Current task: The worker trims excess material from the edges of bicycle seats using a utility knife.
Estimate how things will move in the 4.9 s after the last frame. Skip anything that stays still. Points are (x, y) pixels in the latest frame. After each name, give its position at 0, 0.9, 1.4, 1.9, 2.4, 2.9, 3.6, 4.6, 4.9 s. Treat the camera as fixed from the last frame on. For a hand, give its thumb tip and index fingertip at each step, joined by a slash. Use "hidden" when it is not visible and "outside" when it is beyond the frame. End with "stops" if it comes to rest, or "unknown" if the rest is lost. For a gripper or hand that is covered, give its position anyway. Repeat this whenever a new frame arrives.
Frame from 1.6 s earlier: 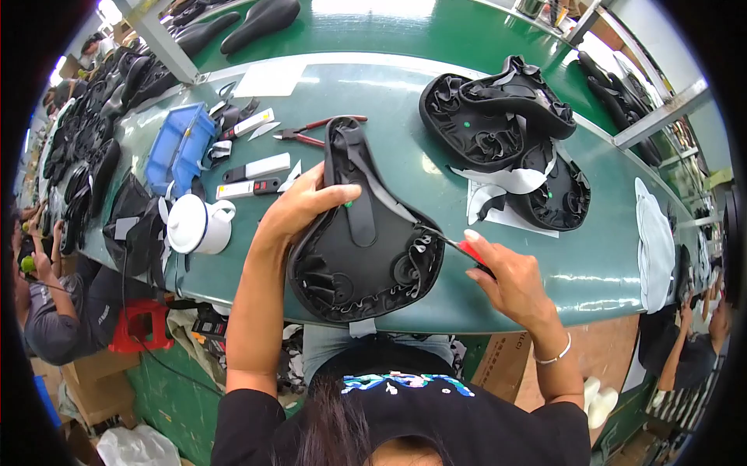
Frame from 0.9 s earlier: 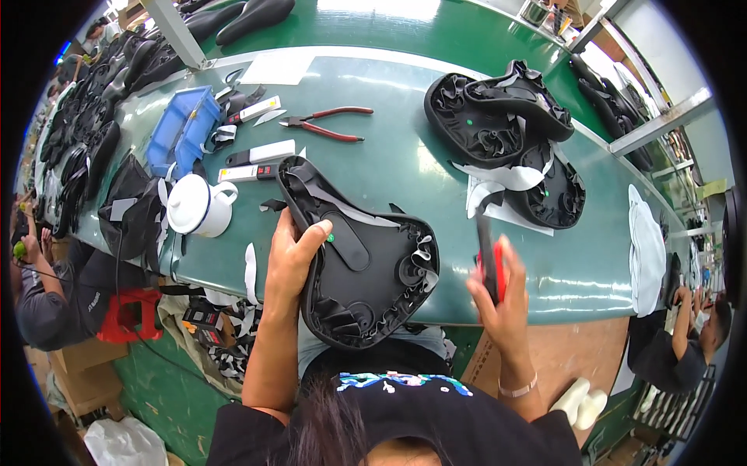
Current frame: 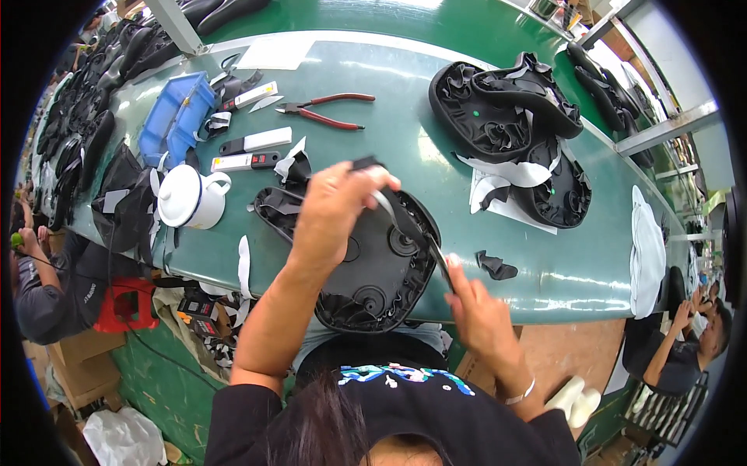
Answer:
red utility knife: (445, 268) (452, 213) (467, 267) (447, 236) (444, 318) (553, 197) (561, 131) (446, 270) (484, 286)
black bicycle seat: (362, 256) (391, 270) (389, 275) (367, 233) (385, 265) (402, 261) outside stops
black bicycle seat: (531, 91) (531, 91) (531, 91) (531, 91) (531, 91) (531, 91) (537, 80) (356, 251) (352, 272)
black and white trim strip: (391, 204) (324, 257) (254, 158) (290, 197) (290, 197) (290, 197) (290, 197) hidden hidden
left hand: (371, 164)/(373, 198) (277, 223)/(330, 250) (236, 177)/(230, 162) (346, 251)/(311, 219) (404, 312)/(358, 270) (357, 305)/(353, 260) (437, 180)/(446, 182) (354, 195)/(348, 202) (323, 229)/(325, 220)
right hand: (448, 301)/(452, 259) (473, 228)/(440, 208) (488, 294)/(474, 257) (454, 264)/(454, 223) (449, 332)/(456, 298) (550, 213)/(572, 195) (549, 124)/(546, 120) (454, 299)/(445, 264) (457, 314)/(478, 274)

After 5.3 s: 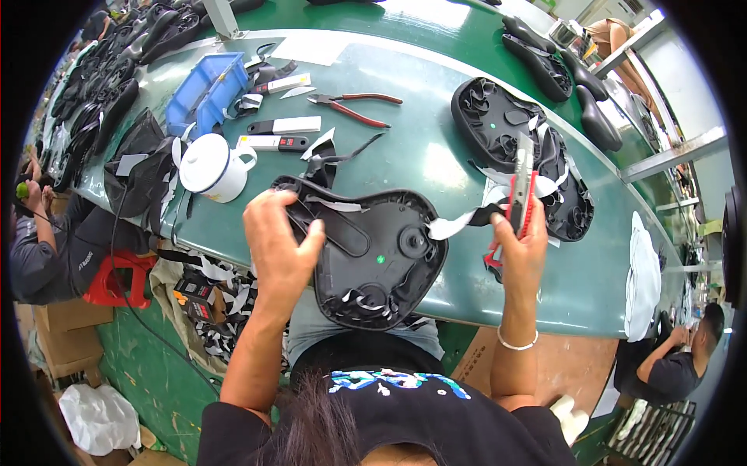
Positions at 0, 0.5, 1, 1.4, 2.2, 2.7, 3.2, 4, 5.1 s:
red utility knife: (518, 198) (451, 235) (447, 225) (456, 213) (460, 244) (449, 319) (516, 185) (542, 73) (464, 13)
black bicycle seat: (371, 250) (371, 254) (373, 241) (380, 235) (381, 282) (377, 276) (411, 223) outside outside
black bicycle seat: hidden hidden hidden hidden hidden (473, 25) (473, 25) (490, 42) (602, 201)
black and white trim strip: (465, 221) (419, 194) (409, 140) (366, 163) (416, 219) (287, 197) (282, 182) hidden hidden
left hand: (335, 224)/(306, 190) (421, 205)/(405, 217) (409, 185)/(403, 173) (339, 144)/(375, 162) (404, 237)/(390, 234) (116, 156)/(175, 162) (386, 172)/(381, 182) (410, 123)/(403, 125) (427, 147)/(418, 147)
right hand: (486, 221)/(505, 190) (457, 266)/(455, 227) (457, 251)/(458, 215) (473, 238)/(458, 205) (474, 265)/(456, 228) (446, 342)/(464, 300) (503, 194)/(524, 169) (539, 63)/(537, 65) (452, 2)/(455, 6)

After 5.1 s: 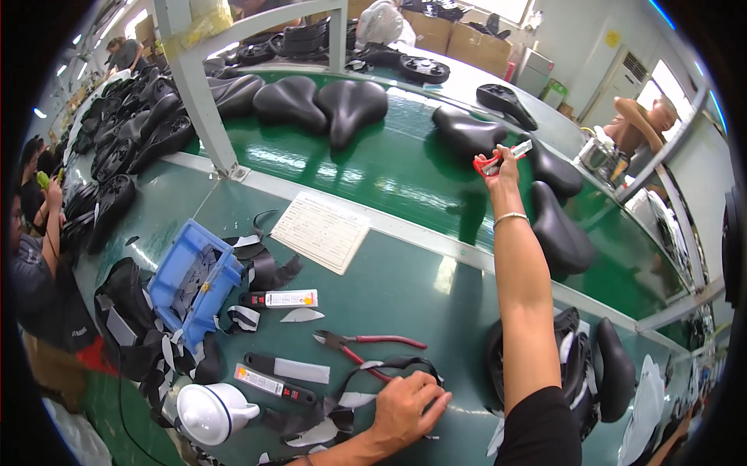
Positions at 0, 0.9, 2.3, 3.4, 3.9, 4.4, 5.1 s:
red utility knife: (500, 158) (514, 182) (639, 296) outside outside outside outside
black bicycle seat: (467, 130) (459, 181) (446, 305) (446, 305) (372, 446) outside outside
black bicycle seat: (557, 169) (557, 169) (581, 260) (600, 382) stops
left hand: (445, 396)/(436, 394) (442, 393)/(434, 392) (435, 377)/(429, 377) outside outside/(393, 438) outside/(365, 465) outside
right hand: (488, 143)/(490, 146) (506, 164)/(499, 161) (634, 280)/(628, 273) outside outside outside outside/(503, 451)

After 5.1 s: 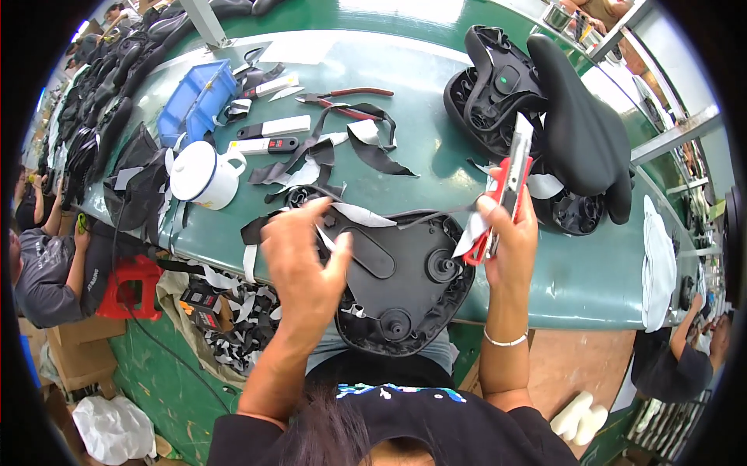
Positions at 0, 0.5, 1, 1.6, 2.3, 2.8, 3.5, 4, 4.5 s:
red utility knife: (505, 192) (451, 234) (454, 264) (474, 286) (465, 239) (463, 212) (499, 277) (505, 299) (496, 298)
black bicycle seat: (391, 270) (391, 278) (395, 289) (388, 285) (389, 248) (406, 271) (420, 297) (420, 297) (412, 279)
black and white trim strip: (467, 231) (412, 269) (400, 288) (470, 224) (425, 176) (348, 225) (368, 201) (433, 176) (384, 187)
left hand: (348, 246)/(325, 207) (402, 275)/(395, 274) (401, 290)/(375, 299) (478, 197)/(463, 226) (442, 183)/(416, 185) (313, 186)/(376, 214) (289, 170)/(298, 171) (423, 102)/(434, 139) (339, 95)/(320, 88)
right hand: (480, 205)/(491, 169) (461, 258)/(427, 225) (466, 285)/(437, 252) (479, 325)/(487, 281) (472, 269)/(476, 221) (490, 229)/(460, 199) (522, 312)/(509, 265) (520, 334)/(513, 288) (491, 323)/(508, 286)

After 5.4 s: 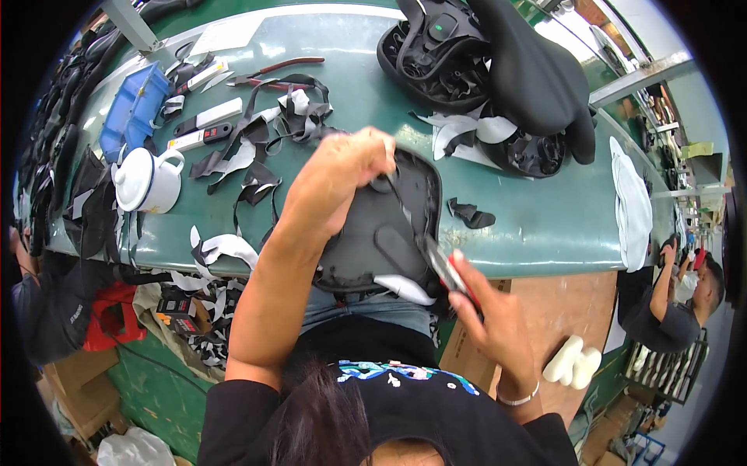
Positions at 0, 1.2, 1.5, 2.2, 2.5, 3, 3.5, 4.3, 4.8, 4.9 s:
red utility knife: (451, 275) (433, 249) (479, 273) (491, 151) (489, 145) (510, 149) (428, 137) (423, 225) (410, 199) (382, 171)
black bicycle seat: (376, 227) (353, 189) (353, 189) outside (171, 19) stops
black bicycle seat: (441, 29) (441, 29) (441, 29) (441, 29) (446, 35) (329, 69) (331, 224) (303, 206) (298, 244) (296, 240)
left hand: (384, 150)/(375, 168) (399, 237)/(407, 228) (388, 170)/(381, 162) (386, 20)/(373, 40) (431, 10)/(414, 14) (309, 28)/(295, 15) (342, 175)/(347, 145) (283, 162)/(286, 152) (263, 214)/(259, 195) (259, 219)/(241, 199)
right hand: (454, 289)/(460, 244) (443, 266)/(408, 237) (485, 285)/(474, 249) (477, 153)/(481, 147) (478, 152)/(482, 143) (498, 151)/(500, 139) (419, 156)/(426, 131) (431, 248)/(406, 209) (389, 237)/(415, 174) (375, 201)/(385, 145)

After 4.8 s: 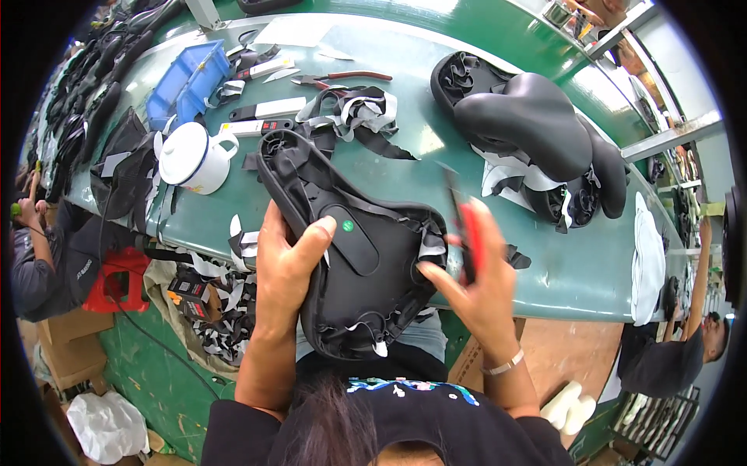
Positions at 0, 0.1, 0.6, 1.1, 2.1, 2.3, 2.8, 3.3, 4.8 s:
red utility knife: (467, 233) (445, 202) (474, 211) (470, 280) (459, 262) (461, 258) (470, 250) (466, 269) (560, 274)
black bicycle seat: (356, 256) (353, 252) (376, 257) (385, 258) (392, 244) (387, 248) (377, 234) (377, 234) (366, 265)
black and white trim strip: (432, 245) (425, 231) (420, 225) (379, 211) (402, 162) (420, 173) (398, 167) (364, 149) (370, 193)
left hand: (327, 220)/(321, 199) (321, 224)/(301, 199) (420, 231)/(413, 218) (363, 174)/(376, 185) (398, 129)/(383, 164) (424, 154)/(405, 174) (414, 168)/(384, 163) (347, 120)/(353, 136) (364, 194)/(354, 185)
right hand: (440, 265)/(477, 211) (432, 228)/(453, 177) (459, 242)/(477, 187) (474, 306)/(475, 261) (462, 286)/(474, 244) (469, 289)/(476, 248) (488, 275)/(482, 237) (484, 290)/(481, 251) (534, 274)/(555, 261)

